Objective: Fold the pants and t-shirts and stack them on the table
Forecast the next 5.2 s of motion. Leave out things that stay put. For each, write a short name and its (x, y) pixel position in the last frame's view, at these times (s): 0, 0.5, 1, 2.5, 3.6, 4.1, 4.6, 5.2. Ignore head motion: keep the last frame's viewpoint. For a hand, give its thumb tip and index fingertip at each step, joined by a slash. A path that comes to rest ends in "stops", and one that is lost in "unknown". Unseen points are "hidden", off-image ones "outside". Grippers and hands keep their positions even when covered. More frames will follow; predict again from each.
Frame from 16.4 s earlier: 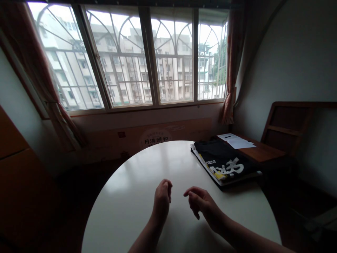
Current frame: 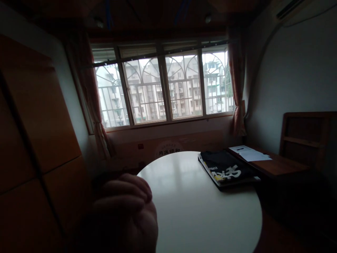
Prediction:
black t-shirt with white and yellow print: (224, 167) (224, 167) (218, 169) (173, 167) (180, 189) (179, 183) (178, 178) (178, 186)

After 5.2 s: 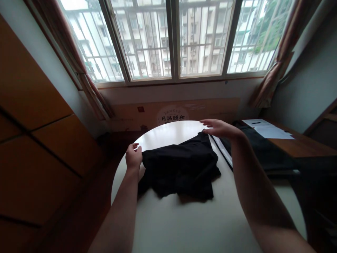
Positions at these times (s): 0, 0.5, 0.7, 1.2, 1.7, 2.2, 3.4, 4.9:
black t-shirt with white and yellow print: (179, 169) (175, 174) (173, 171) (180, 163) (173, 156) (172, 156) (189, 156) (167, 163)
left hand: (141, 146)/(140, 144) (164, 184)/(164, 179) (158, 175)/(160, 174) (150, 147)/(152, 150) (156, 144)/(154, 152) (155, 150)/(157, 149) (194, 78)/(193, 84) (144, 188)/(152, 173)
right hand: (204, 132)/(200, 124) (181, 183)/(180, 176) (185, 178)/(178, 168) (192, 145)/(194, 145) (174, 156)/(175, 152) (177, 159)/(176, 154) (221, 128)/(227, 99) (194, 130)/(190, 131)

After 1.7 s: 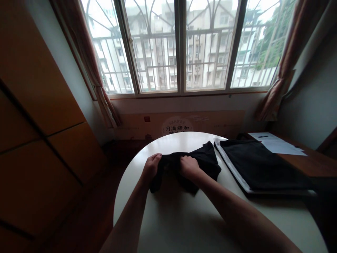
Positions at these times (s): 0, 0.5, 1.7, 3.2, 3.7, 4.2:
black t-shirt with white and yellow print: (178, 167) (177, 167) (198, 168) (173, 174) (168, 172) (163, 175)
left hand: (163, 154)/(161, 161) (162, 160)/(164, 159) (203, 98)/(202, 103) (149, 198)/(158, 183) (145, 208)/(151, 188) unknown
right hand: (180, 167)/(180, 163) (182, 170)/(181, 165) (228, 142)/(232, 116) (199, 142)/(196, 142) (196, 157)/(182, 146) (186, 153)/(184, 151)

